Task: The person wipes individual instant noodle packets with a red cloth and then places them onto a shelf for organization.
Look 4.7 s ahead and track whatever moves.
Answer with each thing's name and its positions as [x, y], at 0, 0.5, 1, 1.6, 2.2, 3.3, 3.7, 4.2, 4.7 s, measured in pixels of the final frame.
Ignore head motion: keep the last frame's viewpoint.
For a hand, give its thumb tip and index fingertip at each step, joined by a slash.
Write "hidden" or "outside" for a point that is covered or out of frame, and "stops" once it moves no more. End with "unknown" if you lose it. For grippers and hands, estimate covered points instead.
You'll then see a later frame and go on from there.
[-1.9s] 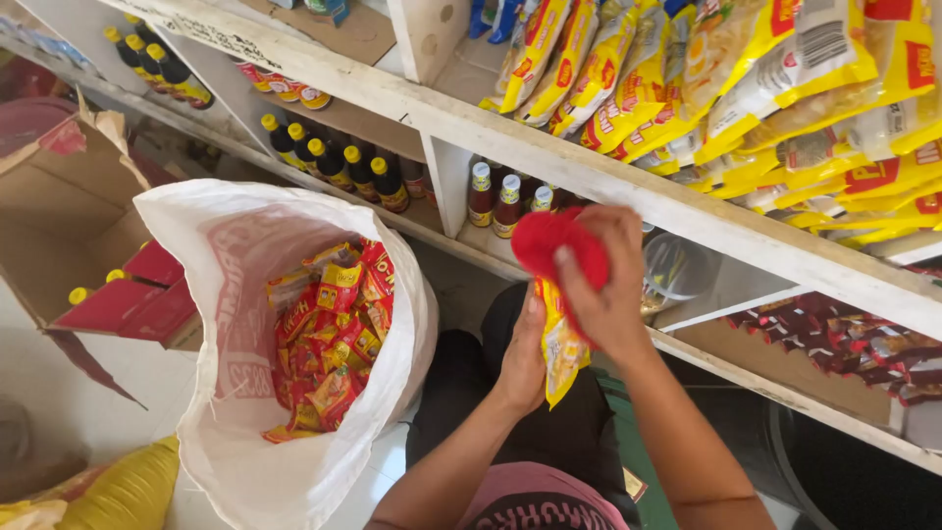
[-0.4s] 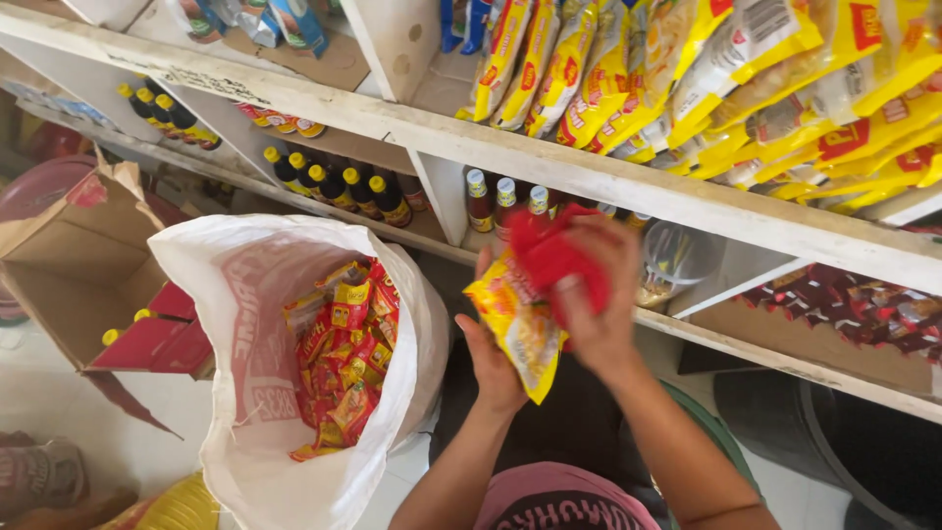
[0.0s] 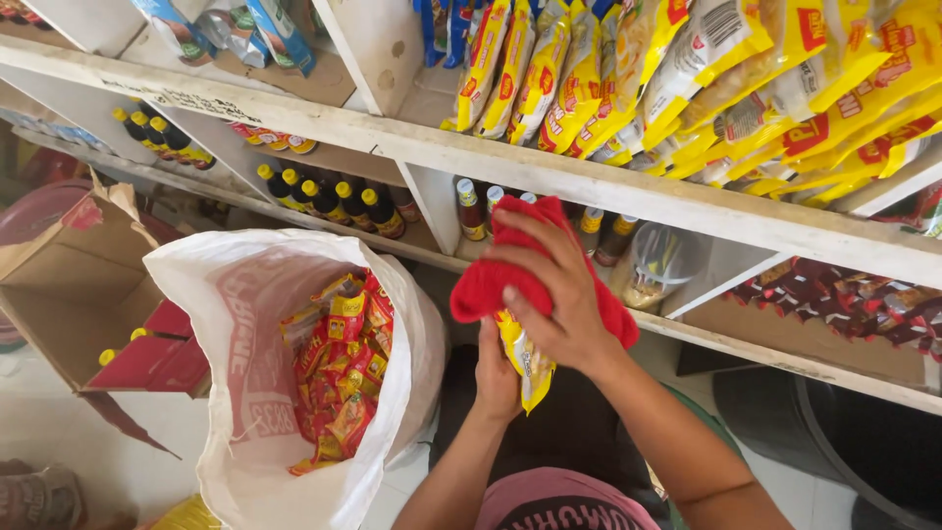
red cloth: [527, 272] [492, 280] [603, 283] [484, 351] [529, 263] [505, 296] [530, 303] [504, 312] [526, 283]
yellow instant noodle packet: [527, 358] [503, 301] [459, 290] [456, 291] [516, 320] [527, 362] [532, 352] [525, 370] [516, 328]
left hand: [488, 320]/[520, 288] [473, 302]/[464, 259] [411, 304]/[444, 267] [430, 338]/[455, 274] [505, 306]/[531, 310] [459, 299]/[528, 278] [475, 307]/[544, 293] [450, 301]/[515, 278] [547, 343]/[533, 311]
right hand: [504, 296]/[492, 250] [495, 298]/[488, 258] [619, 288]/[626, 226] [478, 393]/[477, 352] [521, 272]/[521, 244] [520, 317]/[511, 279] [527, 316]/[516, 286] [516, 362]/[502, 329] [522, 253]/[527, 233]

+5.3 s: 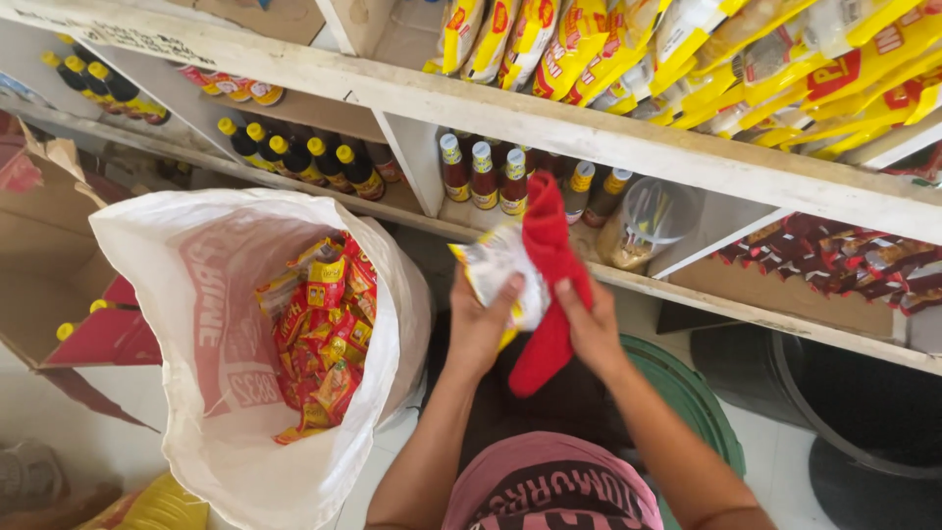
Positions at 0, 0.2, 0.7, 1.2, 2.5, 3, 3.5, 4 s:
red cloth: [549, 280] [552, 246] [498, 253] [520, 273] [540, 239] [514, 258] [504, 257] [488, 305]
yellow instant noodle packet: [500, 280] [507, 284] [488, 295] [475, 257] [463, 279] [491, 304] [445, 269] [433, 252]
left hand: [520, 278]/[496, 248] [525, 284]/[507, 255] [487, 278]/[488, 252] [469, 271]/[427, 243] [418, 274]/[440, 258] [488, 286]/[500, 279] [402, 276]/[426, 239] [397, 294]/[393, 245]
right hand: [562, 283]/[558, 254] [556, 258]/[544, 241] [505, 248]/[488, 209] [521, 233]/[516, 218] [576, 206]/[556, 199] [515, 241]/[519, 248] [533, 285]/[527, 241] [500, 279]/[471, 275]

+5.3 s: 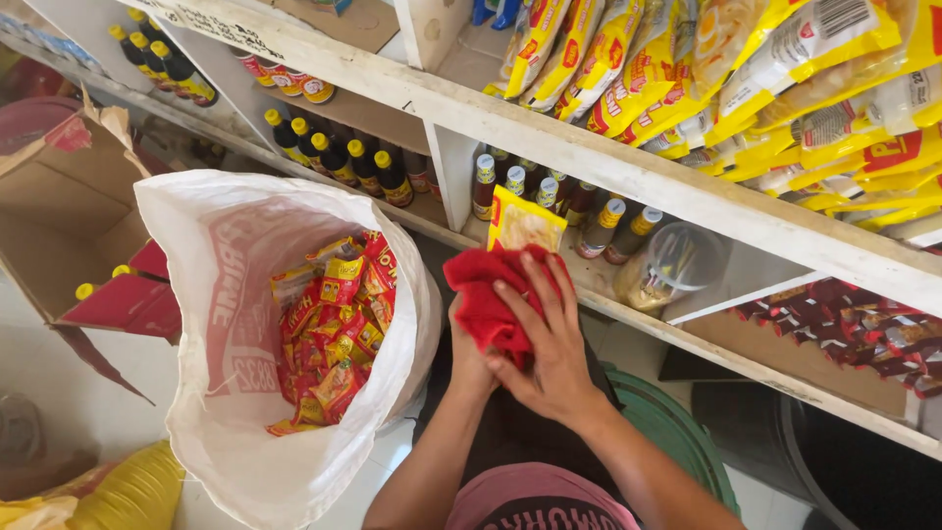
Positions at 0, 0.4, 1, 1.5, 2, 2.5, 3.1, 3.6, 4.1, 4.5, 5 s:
red cloth: [497, 294] [508, 303] [594, 260] [495, 294] [534, 313] [591, 266] [595, 268] [581, 268] [554, 297] [582, 277] [552, 303]
yellow instant noodle packet: [521, 236] [518, 241] [477, 278] [504, 225] [480, 259] [534, 316] [526, 318] [527, 318] [498, 297] [502, 318] [485, 274]
left hand: [494, 297]/[497, 268] [493, 309]/[488, 272] [454, 294]/[457, 268] [478, 307]/[489, 274] [439, 287]/[456, 243] [549, 333]/[544, 309] [529, 331]/[525, 311] [536, 332]/[531, 306] [521, 335]/[506, 299] [516, 334]/[511, 304] [486, 301]/[476, 280]
right hand: [496, 336]/[510, 280] [504, 331]/[510, 294] [641, 241]/[606, 224] [523, 360]/[514, 286] [556, 316]/[530, 291] [584, 276]/[579, 264] [637, 262]/[602, 246] [568, 266]/[564, 256] [555, 284]/[547, 264] [567, 278]/[567, 261] [602, 283]/[532, 258]

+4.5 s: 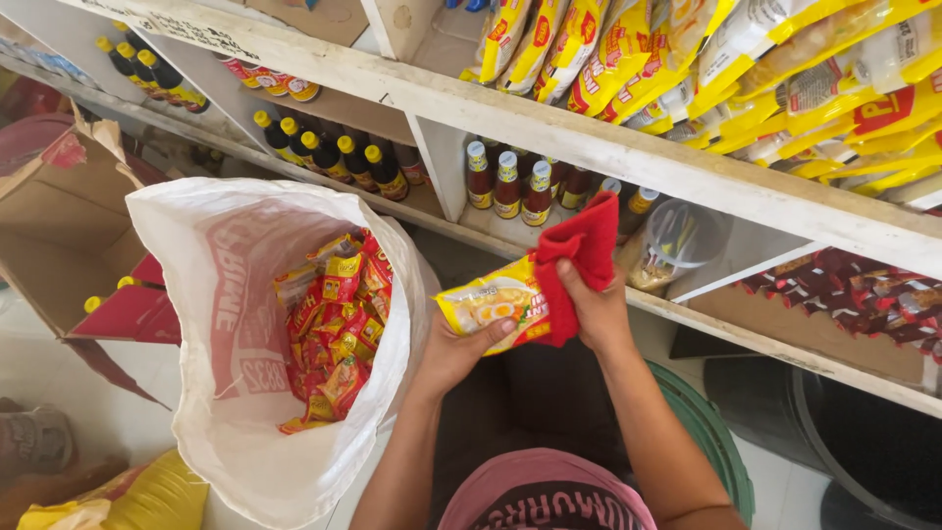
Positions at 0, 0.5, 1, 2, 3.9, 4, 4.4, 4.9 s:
red cloth: [577, 262] [547, 289] [580, 264] [577, 318] hidden [673, 341] [678, 305] [601, 266]
yellow instant noodle packet: [496, 306] [479, 263] [531, 287] outside [479, 9] stops
yellow instant noodle packet: [334, 249] [334, 249] [334, 249] [334, 249] hidden hidden [279, 272] [576, 313]
left hand: [511, 322]/[506, 292] [481, 290]/[471, 269] [541, 319]/[530, 295] [475, 20]/outside [342, 243]/[324, 231] [353, 249]/[334, 237] [256, 270]/[236, 260] [579, 329]/[556, 280]
right hand: [561, 264]/[562, 246] [597, 267]/[525, 244] [592, 231]/[565, 229] [611, 287]/[590, 277] unknown

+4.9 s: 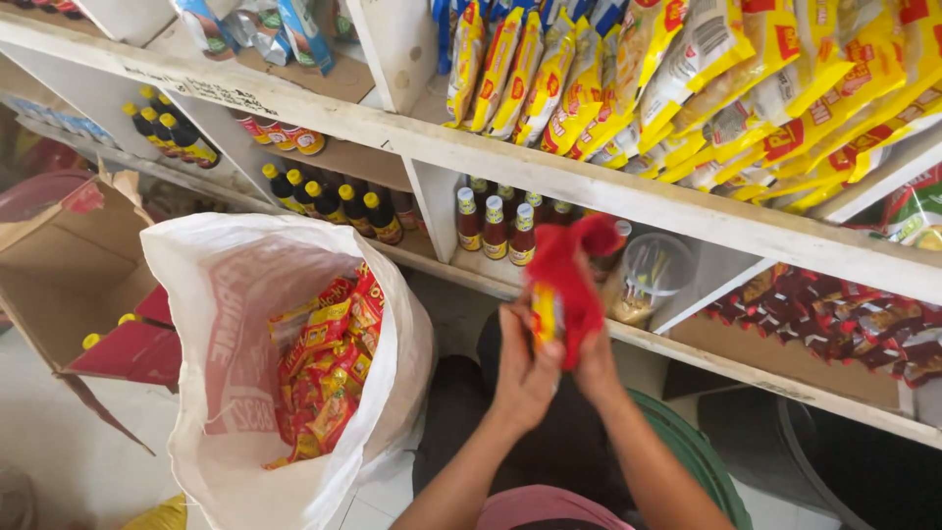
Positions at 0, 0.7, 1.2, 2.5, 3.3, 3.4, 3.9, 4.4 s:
red cloth: [571, 277] [492, 318] [524, 328] [483, 326] [474, 338] [486, 312] [533, 296] [492, 306]
yellow instant noodle packet: [545, 312] [473, 276] [506, 397] [464, 315] [464, 300] [474, 306] [509, 313] [510, 373]
left hand: [552, 334]/[531, 293] [440, 289]/[499, 272] [498, 344]/[529, 359] [434, 287]/[476, 283] [463, 310]/[457, 299] [478, 329]/[465, 300] [480, 326]/[494, 288] [488, 325]/[505, 309]
right hand: [577, 338]/[575, 280] [481, 373]/[488, 320] [522, 333]/[515, 319] [493, 367]/[483, 317] [483, 364]/[492, 304] [484, 317]/[497, 265] [533, 299]/[541, 268] [496, 294]/[493, 274]

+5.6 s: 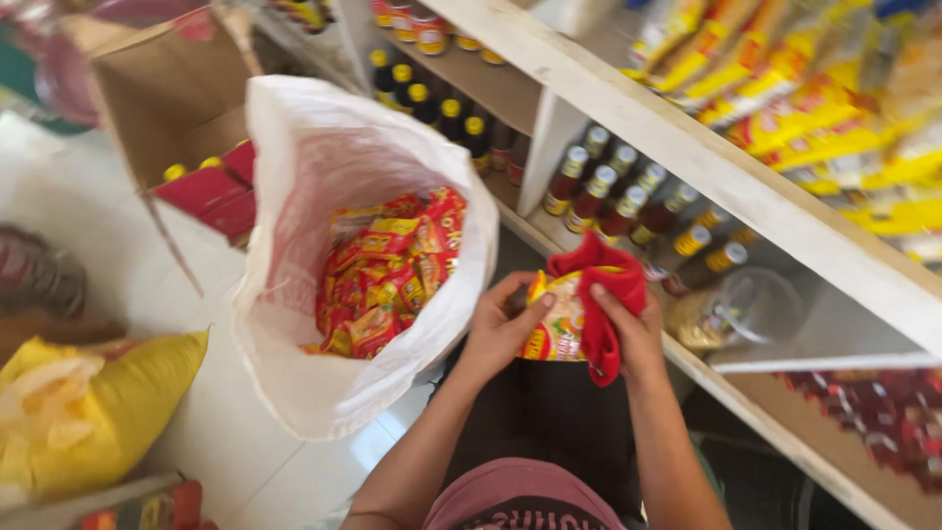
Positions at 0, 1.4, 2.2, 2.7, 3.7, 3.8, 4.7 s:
red cloth: [603, 297] [651, 287] [626, 348] [569, 313] [586, 283] [586, 298] [641, 292]
yellow instant noodle packet: [555, 319] [565, 348] [575, 382] [526, 294] [525, 289] [500, 267] [547, 283]
left hand: [550, 300]/[548, 283] [550, 334]/[559, 298] [578, 392]/[596, 337] [541, 298]/[544, 270] [496, 284]/[525, 267] [448, 268]/[481, 236] [562, 311]/[539, 264]
right hand: [596, 288]/[599, 268] [643, 285]/[660, 269] [623, 352]/[624, 317] [558, 346]/[573, 304] [599, 270]/[585, 267] [616, 278]/[594, 265] [669, 263]/[656, 244]

